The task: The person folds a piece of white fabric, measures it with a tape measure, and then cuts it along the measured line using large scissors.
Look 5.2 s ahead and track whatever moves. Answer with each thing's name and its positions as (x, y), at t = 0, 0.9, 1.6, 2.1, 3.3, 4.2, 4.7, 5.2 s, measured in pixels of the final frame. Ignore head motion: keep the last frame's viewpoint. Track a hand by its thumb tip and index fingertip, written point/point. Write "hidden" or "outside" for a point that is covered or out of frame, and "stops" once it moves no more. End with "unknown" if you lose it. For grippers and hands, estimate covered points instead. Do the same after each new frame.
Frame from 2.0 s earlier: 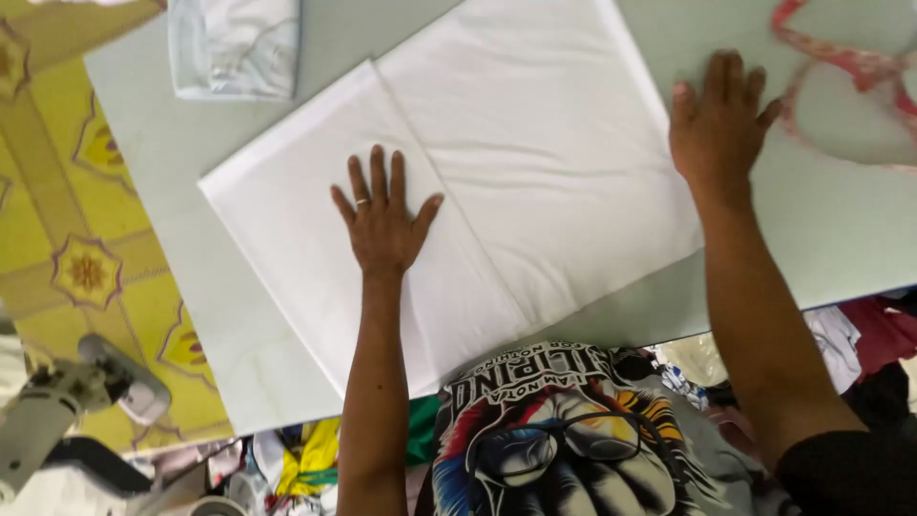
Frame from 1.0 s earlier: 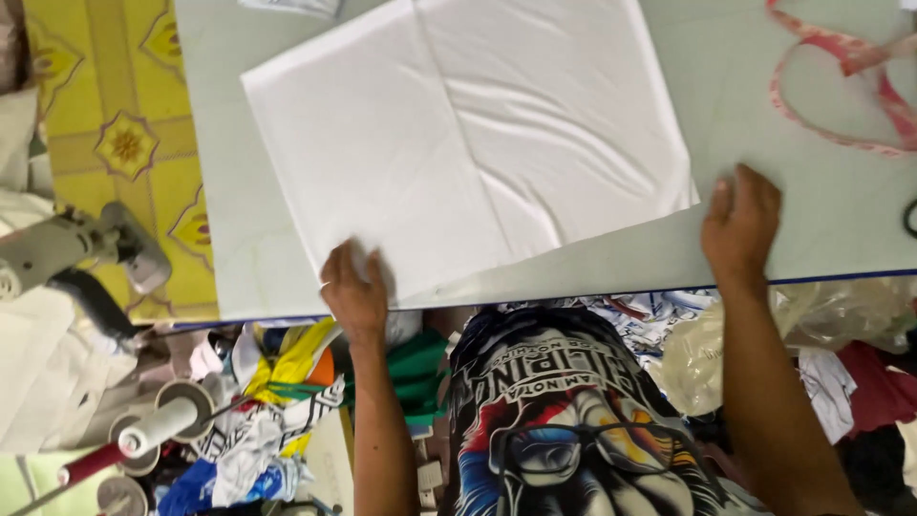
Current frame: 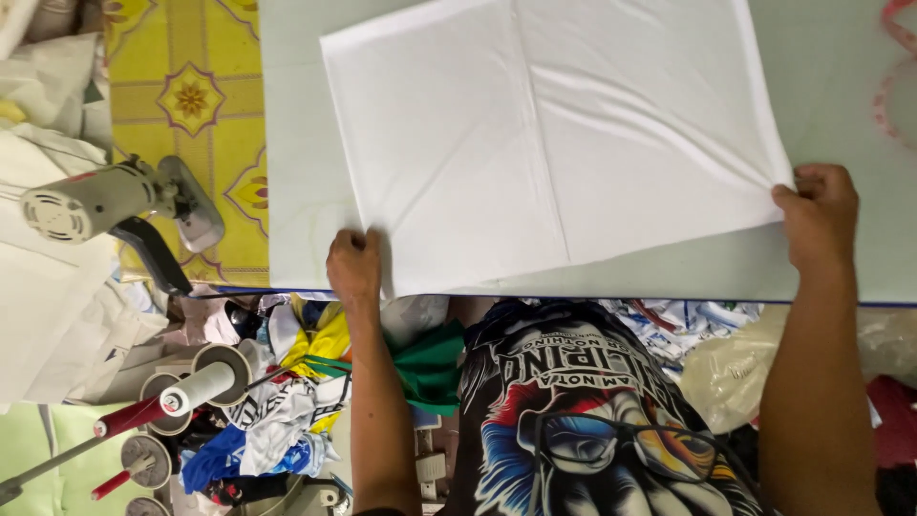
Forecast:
pink tape measure: (897, 72) (897, 72) (897, 72) outside (908, 129) (865, 122) (730, 172) (716, 189)
left hand: (370, 232)/(364, 245) (307, 46)/(318, 47) (354, 162)/(344, 169) (417, 174)/(409, 167) (568, 195)/(554, 187) (574, 197)/(574, 188) (574, 207)/(587, 192) (526, 201)/(532, 200)
right hand: (778, 189)/(797, 173) (776, 185)/(789, 180) (769, 124)/(766, 127) outside (667, 170)/(661, 169) (809, 142)/(791, 144) unknown

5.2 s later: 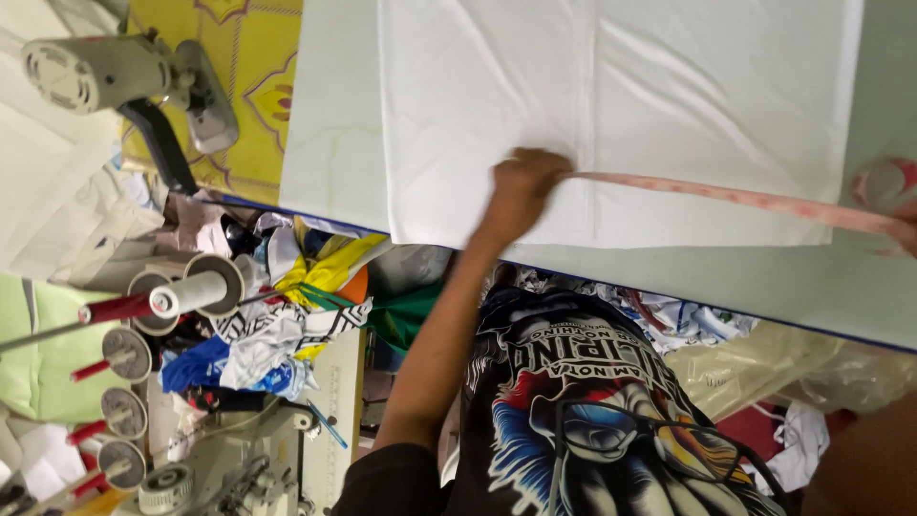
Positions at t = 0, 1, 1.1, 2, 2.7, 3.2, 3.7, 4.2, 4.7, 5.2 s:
pink tape measure: (759, 201) (597, 205) (595, 204) (608, 82) (598, 2) (914, 185) stops
large black scissors: hidden hidden hidden hidden hidden hidden outside (676, 327) (609, 291) (607, 289)
left hand: (562, 173)/(570, 173) (401, 212)/(381, 210) (398, 212)/(384, 213) (382, 84)/(382, 97) outside (451, 54)/(440, 37) (515, 113)/(491, 74) stops

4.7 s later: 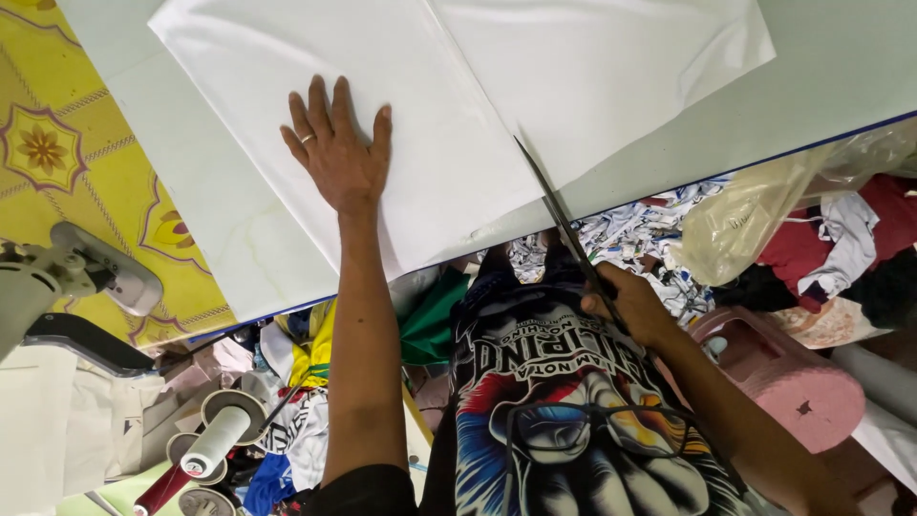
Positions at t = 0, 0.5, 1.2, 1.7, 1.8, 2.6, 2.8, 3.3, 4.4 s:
large black scissors: (570, 236) (567, 237) (539, 199) (522, 170) (520, 169) (499, 132) (490, 115) (471, 77) outside
left hand: (384, 107)/(338, 78) (384, 107)/(338, 80) (380, 109)/(336, 82) (381, 106)/(337, 81) (380, 106)/(335, 81) (322, 16)/outside (318, 11)/outside (319, 11)/outside (316, 10)/outside
right hand: (578, 297)/(589, 295) (577, 295)/(599, 305) (548, 257)/(558, 259) (515, 231)/(550, 244) (517, 227)/(552, 244) (502, 191)/(541, 211) (490, 175)/(532, 195) (479, 147)/(519, 167) (421, 67)/(470, 88)

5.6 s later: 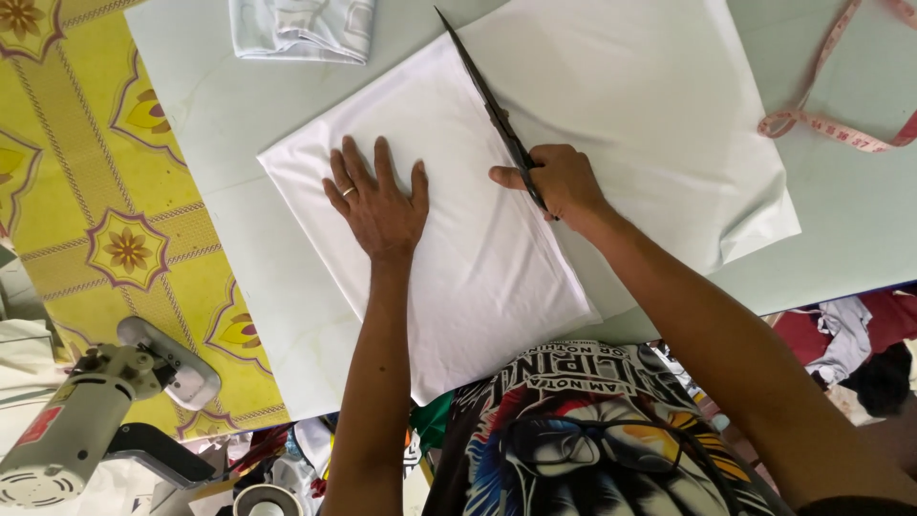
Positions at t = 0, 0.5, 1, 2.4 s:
folded white fabric: (530, 179) (530, 179) (530, 179) (421, 221)
large black scissors: (504, 129) (493, 105) (832, 150) (883, 181)
left hand: (418, 163)/(379, 139) (419, 164)/(381, 138) (463, 192)/(438, 176) (344, 333)/(328, 332)
right hand: (491, 172)/(530, 187) (483, 158)/(521, 175) (803, 214)/(837, 222) (558, 276)/(555, 261)

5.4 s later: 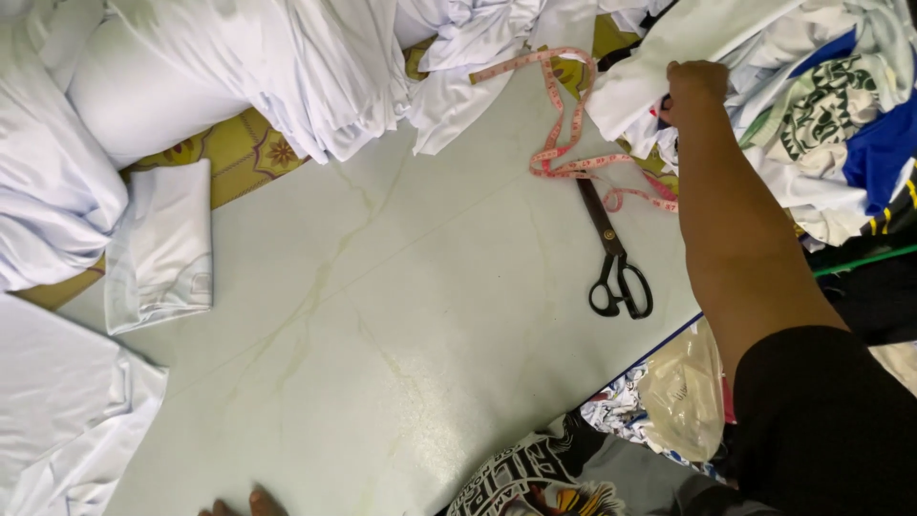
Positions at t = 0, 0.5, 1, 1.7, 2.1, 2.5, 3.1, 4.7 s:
large white fabric sheet: (666, 64) (622, 181) (572, 313) (382, 365) (383, 358) (395, 350) (388, 358) (311, 329)

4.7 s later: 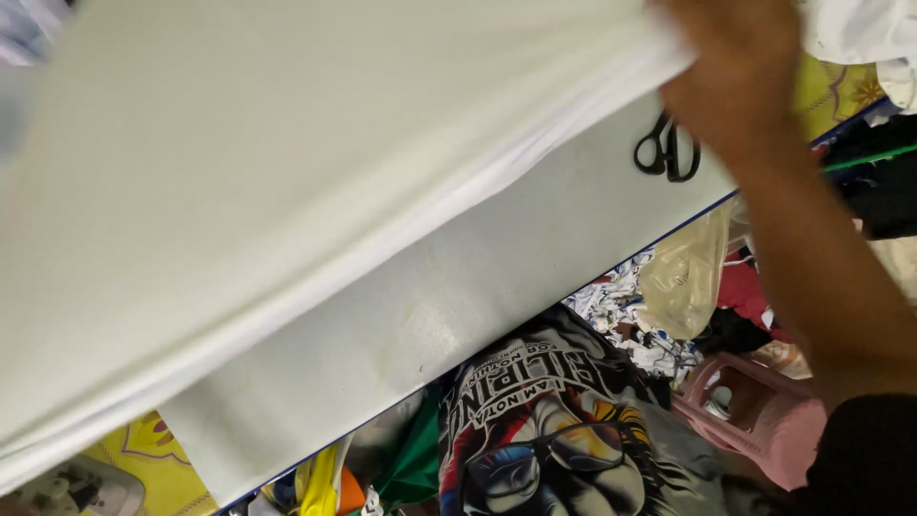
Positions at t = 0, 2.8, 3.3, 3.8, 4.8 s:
large white fabric sheet: (301, 172) (388, 228) (404, 222) (394, 226) (342, 235)
left hand: (40, 415)/(34, 397) (210, 463)/(212, 468) (227, 448)/(224, 458) (211, 477)/(195, 478) (189, 513)/(174, 497)

